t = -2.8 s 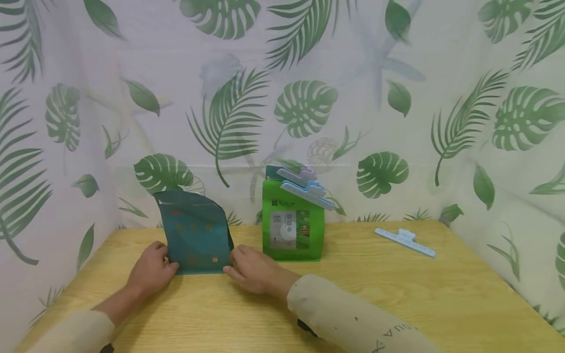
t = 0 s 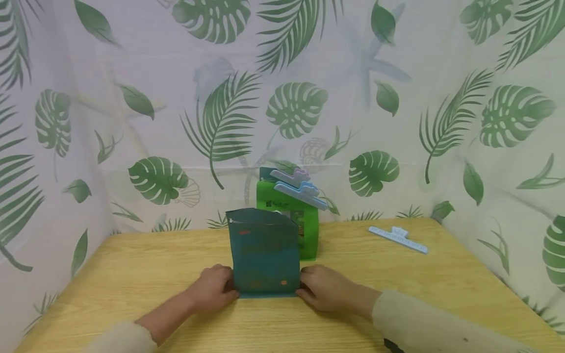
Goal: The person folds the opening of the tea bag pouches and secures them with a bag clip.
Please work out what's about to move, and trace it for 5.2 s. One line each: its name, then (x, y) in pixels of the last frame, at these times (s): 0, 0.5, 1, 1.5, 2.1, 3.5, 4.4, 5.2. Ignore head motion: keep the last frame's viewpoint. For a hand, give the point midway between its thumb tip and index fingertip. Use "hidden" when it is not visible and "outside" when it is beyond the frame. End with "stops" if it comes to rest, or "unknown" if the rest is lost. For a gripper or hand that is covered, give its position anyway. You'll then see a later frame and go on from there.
dark teal tea pouch: (266, 254) (282, 251) (282, 251) (281, 251) (284, 252) (285, 253) (290, 254) (291, 252)
left hand: (248, 282) (265, 279) (267, 227) (289, 206) (300, 208) stops
right hand: (306, 281) (319, 276) (317, 237) (312, 224) (312, 221) (307, 217) (343, 212) (398, 236)

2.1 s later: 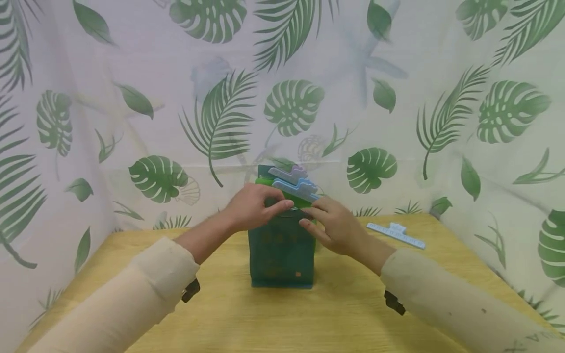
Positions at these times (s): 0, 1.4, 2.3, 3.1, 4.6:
light blue bag clip: (396, 234) (396, 234) (396, 234) (396, 234) (346, 214)
right hand: (309, 218) (304, 214) (341, 208) (396, 232) (351, 206)

